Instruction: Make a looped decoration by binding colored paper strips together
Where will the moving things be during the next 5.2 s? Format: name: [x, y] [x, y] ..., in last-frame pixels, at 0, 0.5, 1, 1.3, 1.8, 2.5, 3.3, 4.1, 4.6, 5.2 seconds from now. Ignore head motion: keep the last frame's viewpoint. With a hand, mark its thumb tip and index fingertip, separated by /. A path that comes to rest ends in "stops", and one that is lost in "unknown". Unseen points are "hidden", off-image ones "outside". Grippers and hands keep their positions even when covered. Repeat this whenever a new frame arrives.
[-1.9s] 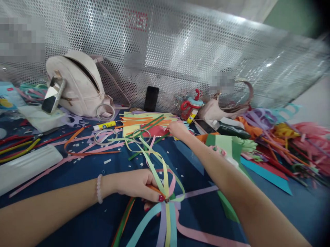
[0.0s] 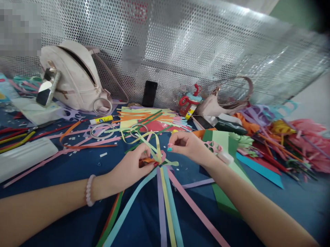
small pink paper disc: [170, 145] [164, 154] [159, 162] [160, 163] [162, 169] stops
left hand: [155, 163]/[151, 159] [158, 171]/[156, 174] [158, 162]/[163, 172] [156, 163]/[158, 171] [156, 170]/[157, 166] [159, 167]/[158, 170] [160, 172]/[158, 161] [160, 172]/[158, 160] [158, 173]/[159, 160] [158, 174]/[160, 160]
right hand: [166, 148]/[171, 148] [156, 163]/[162, 170] [160, 158]/[160, 162] [161, 157]/[162, 154] [162, 163]/[162, 163] [163, 164]/[162, 163] [162, 162]/[162, 162] [164, 161]/[162, 162] stops

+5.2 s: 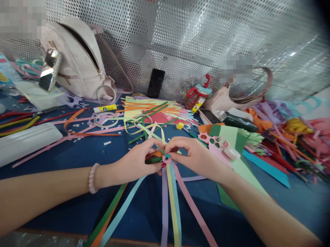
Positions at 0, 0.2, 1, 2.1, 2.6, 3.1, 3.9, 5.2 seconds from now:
bunch of colored paper strips: [167, 160] [167, 160] [165, 155] [163, 152] [163, 151] [166, 150] [167, 146] [268, 201]
small pink paper disc: [167, 159] [167, 159] [165, 154] [163, 151] [163, 149] [166, 149] [167, 146] [265, 198]
left hand: [163, 165]/[165, 151] [163, 165]/[165, 151] [159, 157]/[164, 143] [161, 150]/[160, 131] [161, 148]/[159, 129] [161, 150]/[159, 127] [156, 148]/[158, 125] [162, 178]/[196, 150]
right hand: [170, 153]/[167, 156] [170, 153]/[168, 157] [168, 148]/[171, 145] [166, 150]/[170, 126] [167, 150]/[171, 126] [171, 146]/[172, 123] [190, 127]/[184, 119] unknown

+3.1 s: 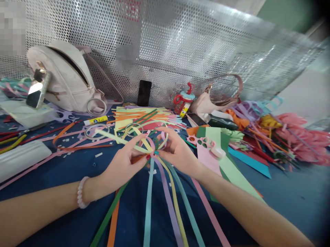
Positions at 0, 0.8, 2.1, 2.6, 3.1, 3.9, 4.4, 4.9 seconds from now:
bunch of colored paper strips: [153, 155] [154, 152] [219, 189] [165, 159] [145, 148] stops
small pink paper disc: [153, 154] [154, 152] [216, 184] [165, 158] [146, 148] stops
left hand: [149, 156]/[146, 134] [144, 154]/[145, 133] [138, 178]/[163, 152] [123, 156]/[149, 147] [134, 142]/[137, 135] [129, 147]/[131, 146] [135, 151]/[127, 152] [134, 147]/[128, 149]
right hand: [157, 151]/[156, 130] [174, 132]/[169, 125] [239, 196]/[221, 193] unknown

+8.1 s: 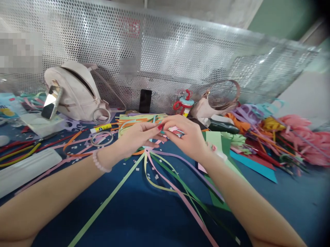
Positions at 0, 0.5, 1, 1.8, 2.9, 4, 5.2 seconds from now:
small pink paper disc: [161, 128] [159, 132] [159, 132] [160, 133] [160, 134] [160, 135] [163, 136]
left hand: [164, 128]/[168, 132] [161, 133]/[161, 133] [162, 135]/[159, 138] [160, 135]/[155, 139] [159, 138]/[155, 143] [162, 139]/[157, 144] [161, 141]/[162, 145]
right hand: [165, 129]/[164, 133] [163, 131]/[158, 132] [164, 134]/[160, 135] [164, 134]/[160, 135] [166, 135]/[158, 139] [166, 138]/[162, 138] [164, 137]/[162, 141]

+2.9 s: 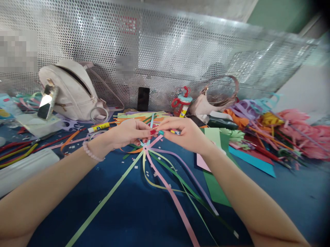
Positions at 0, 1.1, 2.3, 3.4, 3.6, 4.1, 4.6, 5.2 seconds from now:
small pink paper disc: [156, 130] [157, 132] [159, 133] [159, 133] [159, 133] [159, 136] [159, 134] [162, 131]
left hand: [156, 135]/[152, 140] [158, 135]/[154, 141] [158, 137]/[159, 142] [160, 136]/[154, 141] [160, 138]/[153, 142] [157, 142]/[155, 145] [157, 137]/[157, 143] [146, 188]/[152, 183]
right hand: [162, 132]/[155, 135] [163, 134]/[158, 135] [161, 134]/[158, 137] [162, 134]/[160, 135] [161, 135]/[159, 136] [160, 133]/[158, 137] [163, 132]/[159, 127] [166, 130]/[163, 127]

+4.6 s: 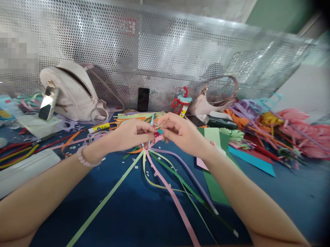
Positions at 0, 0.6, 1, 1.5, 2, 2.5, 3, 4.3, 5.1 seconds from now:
bunch of colored paper strips: [145, 148] [146, 147] [145, 151] [146, 157] stops
small pink paper disc: hidden [146, 147] [145, 151] [146, 157] stops
small pink paper disc: [158, 134] [161, 131] [158, 135] [158, 137] [161, 130] [152, 122] [158, 120] [155, 127] [158, 125]
left hand: [157, 137]/[156, 143] [146, 188]/[152, 183] [151, 222]/[171, 218] [164, 246]/outside [159, 150]/[161, 154] [156, 128]/[156, 127] unknown
right hand: [162, 132]/[159, 128] [166, 130]/[163, 127] [165, 134]/[159, 132] [165, 136]/[158, 143] [171, 131]/[157, 132] [161, 133]/[149, 128] [167, 126]/[152, 121] [165, 127]/[159, 114] [162, 123]/[163, 121]

